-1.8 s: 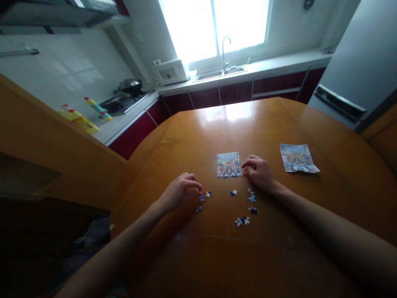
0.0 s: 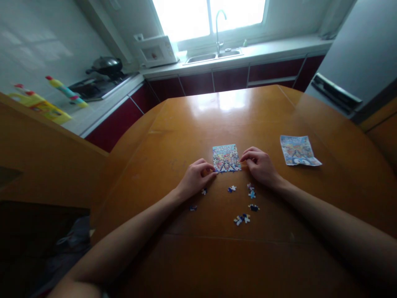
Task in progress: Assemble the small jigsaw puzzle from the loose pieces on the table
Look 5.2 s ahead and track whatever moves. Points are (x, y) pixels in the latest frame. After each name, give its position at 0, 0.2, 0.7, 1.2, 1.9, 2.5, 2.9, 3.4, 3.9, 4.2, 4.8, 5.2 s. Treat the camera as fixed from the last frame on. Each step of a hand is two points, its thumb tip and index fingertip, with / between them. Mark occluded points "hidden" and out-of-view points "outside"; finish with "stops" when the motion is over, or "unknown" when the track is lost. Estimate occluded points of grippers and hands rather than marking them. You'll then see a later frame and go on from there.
pinkish-purple jigsaw piece: (250, 186) (250, 186) (250, 186) (250, 186) (250, 188) (246, 170) (241, 169) (240, 173) stops
left hand: (216, 174)/(216, 172) (215, 174)/(216, 173) (216, 177)/(216, 176) (209, 172)/(217, 177) (206, 169)/(216, 173) (207, 170)/(216, 174) stops
right hand: (248, 160)/(242, 164) (248, 160)/(242, 164) (248, 160)/(242, 164) (248, 160)/(242, 164) (253, 186)/(250, 191) (249, 172)/(245, 172) (243, 170)/(239, 170) (244, 174)/(242, 175) (242, 173)/(241, 175) (243, 171)/(239, 175) stops

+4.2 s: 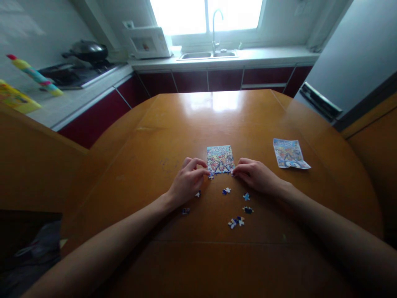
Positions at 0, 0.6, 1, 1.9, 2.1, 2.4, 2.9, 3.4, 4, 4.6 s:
white and navy jigsaw piece: (226, 190) (226, 190) (226, 190) (227, 192) (227, 192) (226, 187) (221, 186) (218, 184) (220, 182) (221, 184)
left hand: (203, 173)/(210, 176) (203, 173)/(211, 177) (202, 174)/(213, 176) (191, 166)/(201, 165) (192, 165)/(201, 165) (200, 171)/(210, 175) (218, 189)/(219, 185) (216, 187)/(215, 183) (217, 185)/(217, 181) (221, 187)/(219, 183)
right hand: (237, 173)/(233, 177) (241, 172)/(233, 177) (239, 172)/(233, 176) (226, 191)/(225, 195) (229, 191)/(226, 195) (229, 184)/(227, 189) (223, 186)/(221, 178) (224, 189)/(223, 190) (228, 183)/(227, 184) (225, 185)/(223, 185)

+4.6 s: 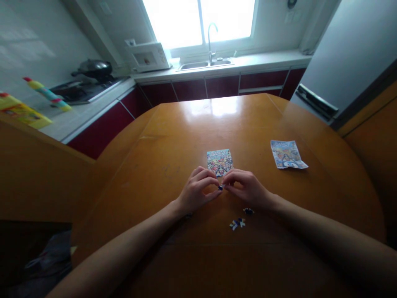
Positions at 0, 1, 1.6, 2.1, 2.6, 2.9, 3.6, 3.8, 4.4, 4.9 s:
white and navy jigsaw piece: (221, 187) (221, 191) (222, 197) (219, 193) (224, 178) stops
left hand: (222, 190)/(219, 186) (218, 187)/(219, 188) (223, 196)/(222, 198) (217, 196)/(216, 199) (214, 183)/(217, 177) (208, 178)/(214, 177) (209, 177)/(213, 177) (209, 177)/(213, 178) (203, 173)/(208, 176) (197, 184)/(199, 185)
right hand: (225, 187)/(223, 188) (223, 187)/(223, 190) (229, 178)/(227, 181) (223, 196)/(219, 188) (230, 182)/(227, 182) (233, 177)/(230, 181) (231, 178)/(228, 180) (231, 178)/(229, 181) (238, 175)/(231, 182) (237, 173)/(227, 178)

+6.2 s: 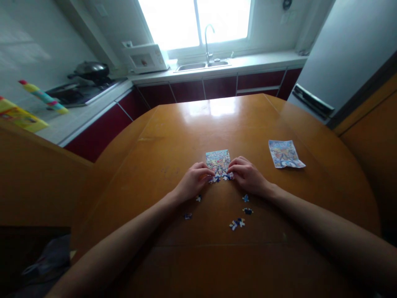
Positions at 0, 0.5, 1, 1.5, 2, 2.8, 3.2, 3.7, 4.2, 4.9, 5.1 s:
left hand: (213, 177)/(215, 178) (211, 182)/(214, 181) (216, 182)/(217, 180) (216, 178)/(213, 177) (214, 179)/(215, 174) (205, 178)/(211, 183) (206, 178)/(213, 183) (206, 179)/(217, 183) (206, 177)/(217, 177) (214, 184)/(220, 183) (212, 183)/(220, 179)
right hand: (233, 173)/(226, 177) (224, 184)/(216, 180) (226, 184)/(217, 181) (217, 179)/(216, 178) (213, 177)/(217, 174) (217, 181)/(214, 186) (216, 184)/(215, 187) (223, 179)/(217, 184) (225, 173)/(218, 178) (227, 170)/(221, 177) (228, 170)/(221, 176)

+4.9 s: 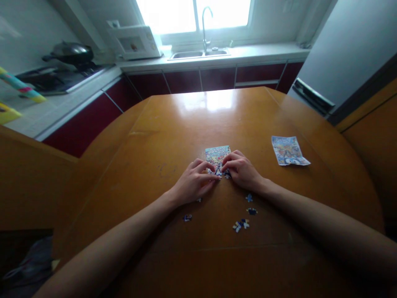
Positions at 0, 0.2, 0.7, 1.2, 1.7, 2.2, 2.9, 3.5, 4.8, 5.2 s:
light blue jigsaw piece: (249, 198) (249, 198) (249, 198) (249, 198) (249, 199) (234, 178) (227, 169) (221, 176) stops
left hand: (215, 183)/(221, 181) (213, 181)/(221, 178) (209, 173)/(217, 172) (209, 174)/(217, 173) (210, 174)/(217, 174) (211, 176)/(218, 176) (211, 178)/(219, 177) (211, 181)/(221, 180) (212, 181)/(223, 178) (215, 181)/(222, 177)
right hand: (229, 168)/(222, 174) (230, 168)/(222, 174) (249, 200)/(246, 201) (257, 212)/(254, 214) (250, 199)/(250, 198) (236, 179)/(232, 180) (228, 168)/(225, 167) (225, 176)/(222, 178) (225, 179)/(223, 178) (231, 175)/(222, 178)

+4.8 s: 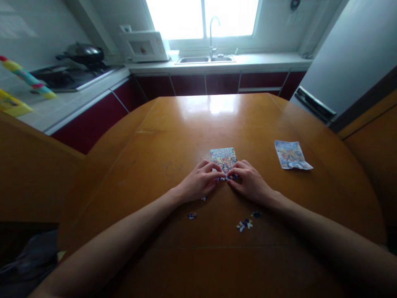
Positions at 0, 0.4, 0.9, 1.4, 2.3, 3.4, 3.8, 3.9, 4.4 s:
dark purple jigsaw piece: (192, 215) (192, 215) (192, 215) (192, 215) (197, 216) (240, 180) stops
left hand: (217, 181)/(227, 178) (219, 181)/(227, 177) (206, 166)/(216, 168) (214, 178)/(216, 178) (193, 216)/(192, 219) (234, 182)/(240, 182) stops
right hand: (230, 179)/(228, 178) (236, 176)/(227, 179) (235, 175)/(227, 177) (240, 167)/(233, 169) (244, 164)/(237, 165) (244, 181)/(244, 183) (243, 181)/(244, 184) (243, 181)/(244, 183) (247, 179)/(242, 184)

